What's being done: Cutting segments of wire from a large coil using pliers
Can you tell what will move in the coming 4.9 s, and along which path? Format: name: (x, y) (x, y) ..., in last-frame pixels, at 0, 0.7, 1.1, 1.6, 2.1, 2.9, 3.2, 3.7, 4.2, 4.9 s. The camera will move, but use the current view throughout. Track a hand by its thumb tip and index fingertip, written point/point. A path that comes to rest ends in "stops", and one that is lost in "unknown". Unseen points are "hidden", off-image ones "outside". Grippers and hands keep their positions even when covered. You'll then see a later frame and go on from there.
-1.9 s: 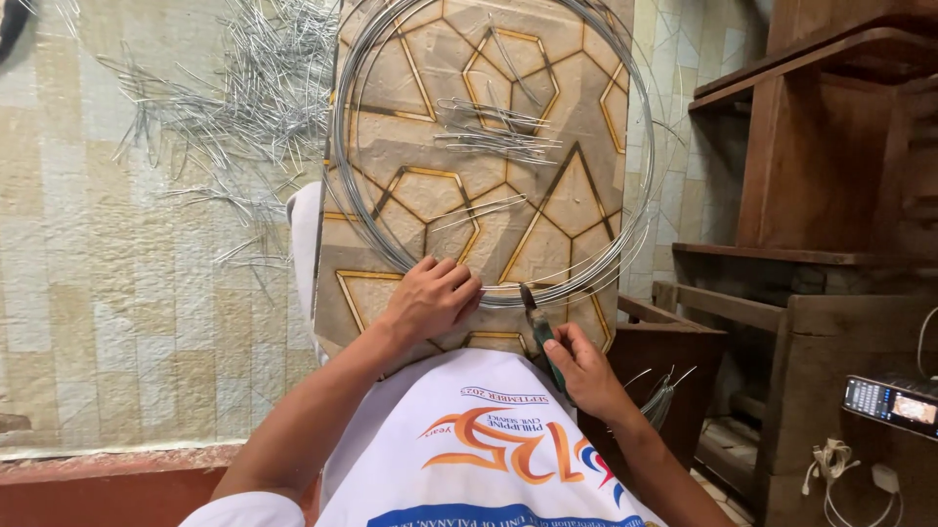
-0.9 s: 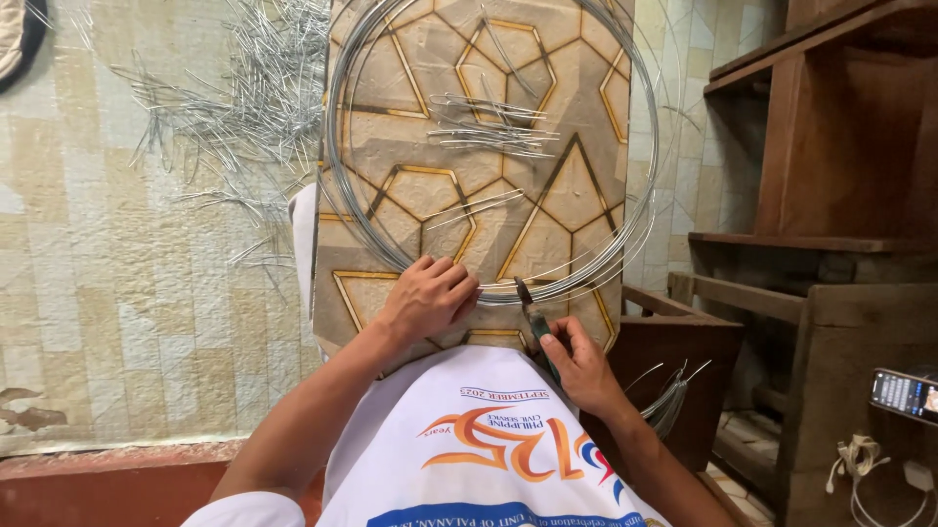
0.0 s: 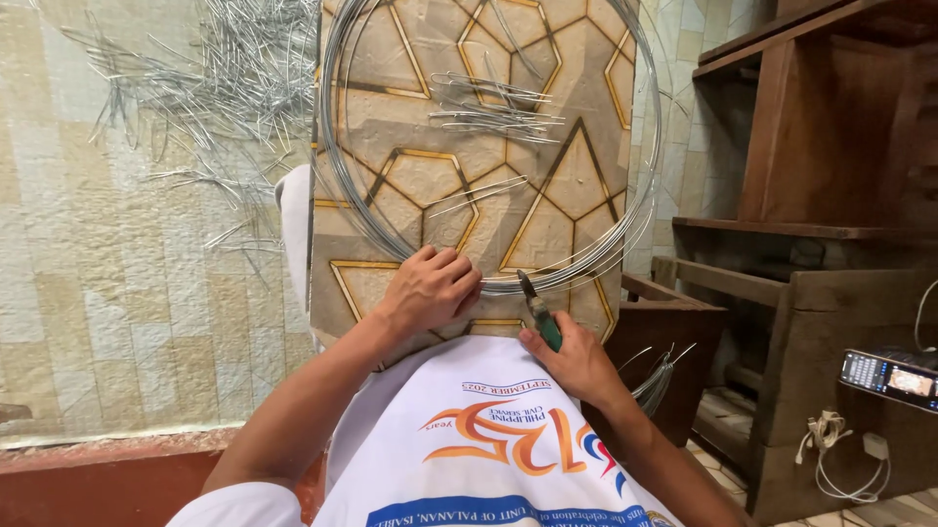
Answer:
green-handled cutting pliers: (542, 318) (541, 317) (551, 321) (545, 328) (553, 323) (550, 318) (552, 319) (547, 319) (536, 338) (558, 353)
large coil of silver wire: (488, 124) (494, 122) (502, 123) (518, 125) (517, 126) (509, 126) (510, 126) (511, 128) (515, 125) (521, 129)
left hand: (481, 282)/(466, 286) (480, 284)/(466, 286) (481, 280)/(467, 285) (491, 285)/(478, 288) (495, 290)/(481, 295) (495, 296)/(477, 301) (497, 300)/(480, 305) (503, 302)/(485, 307) (490, 293)/(474, 295) (493, 302)/(474, 308)
right hand: (522, 331)/(541, 328) (519, 328)/(537, 333) (546, 343)/(559, 313) (541, 345)/(550, 312) (550, 352)/(550, 317) (541, 339)/(542, 321) (524, 348)/(539, 345) (524, 335)/(533, 337) (546, 356)/(545, 318) (542, 287)/(544, 282)

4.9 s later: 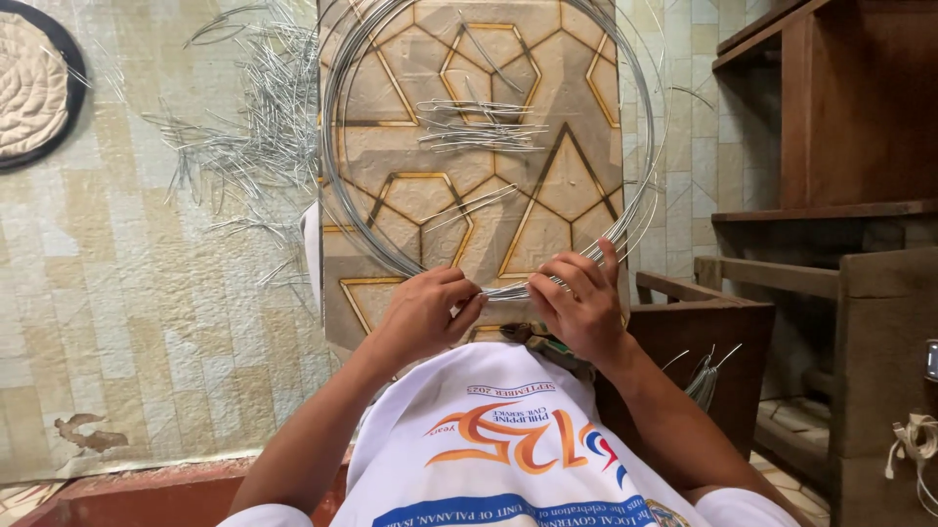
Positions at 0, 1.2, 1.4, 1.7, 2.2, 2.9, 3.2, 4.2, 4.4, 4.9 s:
large coil of silver wire: (490, 138) (496, 137) (497, 141) (500, 144) (502, 144) (490, 149) (499, 155) (493, 142) (492, 139) (486, 137)
short cut wire pieces: (469, 205) (490, 191) hidden hidden hidden hidden hidden hidden hidden (433, 240)
left hand: (483, 301)/(466, 309) (514, 205)/(505, 192) (510, 209)/(503, 204) (515, 273)/(507, 259) (495, 294)/(489, 301) (493, 309)/(478, 314) (474, 306)/(463, 314) (443, 296)/(430, 303) (452, 308)/(445, 309) (419, 218)/(431, 200)
right hand: (529, 283)/(530, 278) (509, 286)/(519, 275) (510, 287)/(520, 279) (507, 292)/(514, 280) (527, 294)/(538, 262) (642, 105)/(637, 126) (662, 137)/(653, 142) (614, 290)/(614, 289) (509, 332)/(512, 284) (495, 286)/(488, 277)

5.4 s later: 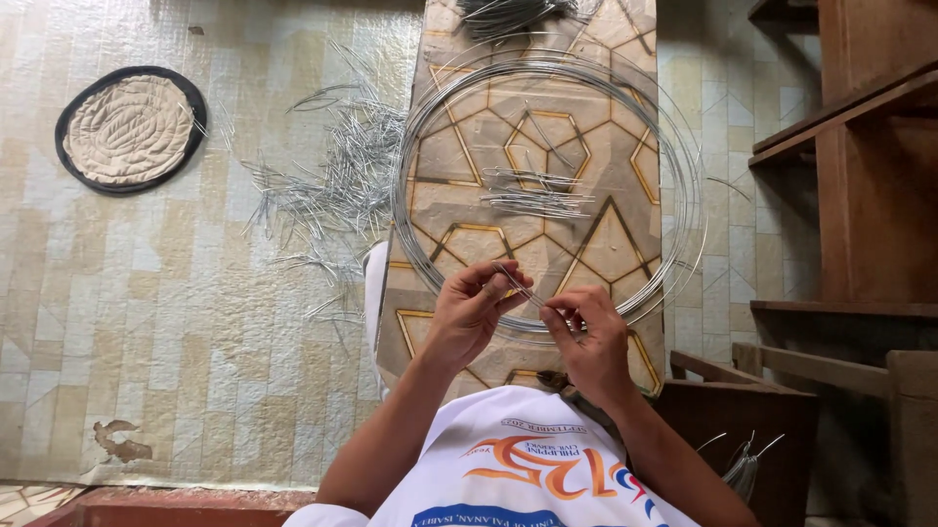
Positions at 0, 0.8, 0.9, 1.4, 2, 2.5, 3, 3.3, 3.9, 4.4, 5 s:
short cut wire pieces: (516, 283) (512, 285) (497, 275) (476, 265) (498, 280) (510, 304) (501, 298) (499, 301) (503, 316) (484, 281) (459, 238)
left hand: (504, 277)/(513, 261) (484, 266)/(496, 259) (470, 258)/(480, 251) (459, 252)/(467, 244) (514, 290)/(521, 287) (548, 327)/(545, 315) (538, 318)/(535, 312) (538, 322)/(536, 317) (535, 323)/(538, 325) (539, 343)/(553, 338) (468, 234)/(477, 226)
right hand: (543, 307)/(547, 304) (543, 315)/(552, 298) (551, 315)/(559, 297) (552, 319)/(546, 304) (552, 313)/(549, 311) (557, 326)/(557, 330) (553, 320)/(552, 316) (556, 324)/(549, 319) (555, 327)/(544, 322) (545, 326)/(537, 327) (550, 333)/(542, 329)

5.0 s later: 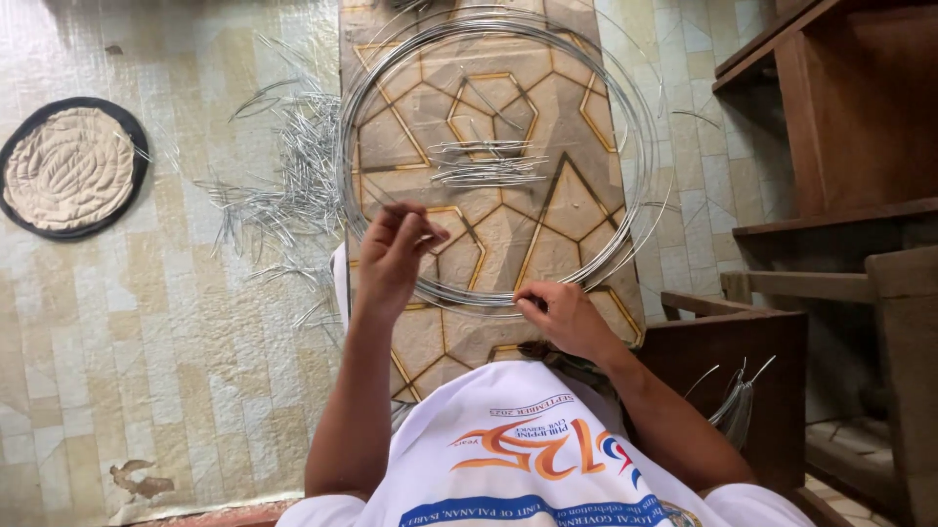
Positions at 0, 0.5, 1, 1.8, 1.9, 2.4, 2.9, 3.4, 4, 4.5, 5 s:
short cut wire pieces: (409, 224) (484, 241) stops
left hand: (415, 219)/(423, 208) (491, 275)/(494, 259) (492, 292)/(500, 290) (550, 314)/(548, 310) (548, 318)/(542, 313) (545, 320)/(535, 319) (542, 314)/(528, 314) (539, 313)/(527, 315) (593, 283)/(592, 275) (593, 296)/(597, 282) (602, 284)/(590, 293)
right hand: (521, 303)/(512, 300) (511, 303)/(505, 298) (504, 294)/(506, 275) (521, 313)/(591, 290) (525, 307)/(590, 288) (529, 303)/(578, 287) (531, 298)/(569, 287) (538, 298)/(562, 292) (541, 304)/(564, 291) stops

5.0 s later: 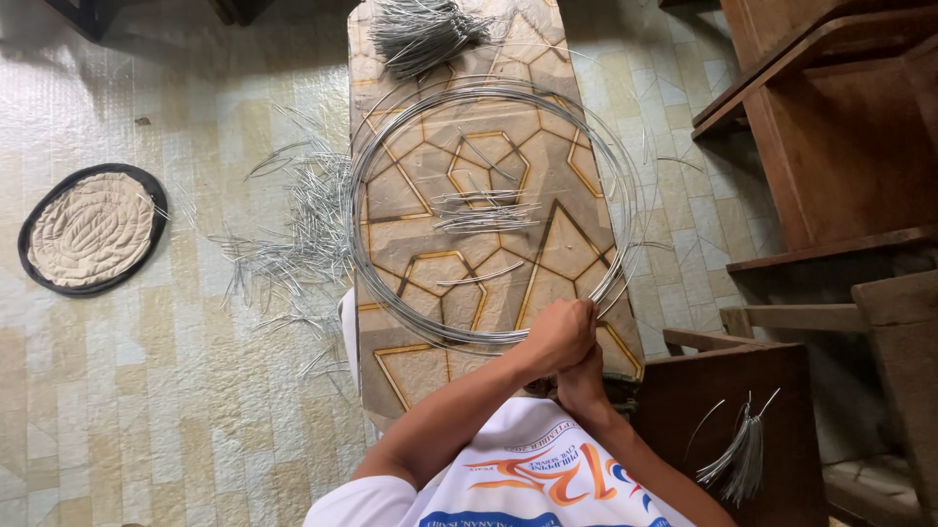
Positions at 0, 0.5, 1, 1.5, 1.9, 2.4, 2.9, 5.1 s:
left hand: (598, 317)/(588, 327) (597, 315)/(587, 327) (597, 321)/(592, 326) (567, 331)/(565, 326) (514, 338)/(512, 346) (486, 356)/(478, 360) (484, 361)/(464, 347) (488, 351)/(469, 348)
right hand: (547, 346)/(568, 322) (546, 349)/(570, 323) (546, 354)/(572, 325) (539, 373)/(548, 346) (528, 340)/(526, 332) (504, 353)/(501, 349) (502, 350)/(501, 348) (518, 317)/(516, 312)

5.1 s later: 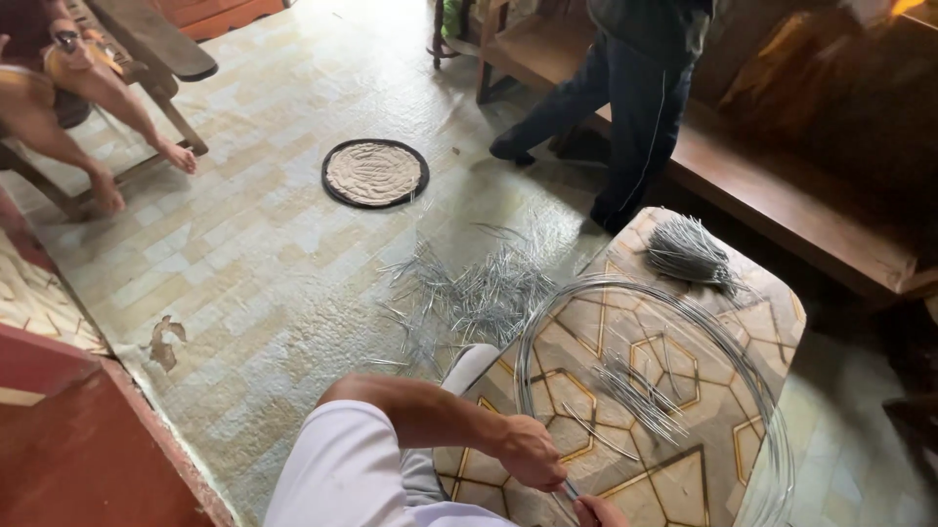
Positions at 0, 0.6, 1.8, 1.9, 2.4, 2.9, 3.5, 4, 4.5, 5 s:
large coil of silver wire: (652, 414) (643, 414) (643, 409) (646, 414) (652, 413) (651, 414) (648, 412) (649, 407) (645, 403) (651, 394)
left hand: (563, 490)/(544, 473) (566, 488)/(554, 475) (571, 471)/(557, 459) (576, 476)/(561, 461) (580, 472)/(556, 465) (571, 474)/(559, 461) (575, 478)/(568, 471) (584, 478)/(565, 460) (576, 472)/(587, 473) (593, 478)/(585, 473)
right hand: (575, 501)/(575, 497) (580, 506)/(579, 506) (582, 489)/(580, 476) (584, 490)/(580, 479) (587, 496)/(582, 488) (585, 493)/(581, 484) (587, 493)/(585, 481) (591, 482)/(596, 476) (605, 499)/(603, 474) (596, 482)/(601, 480)

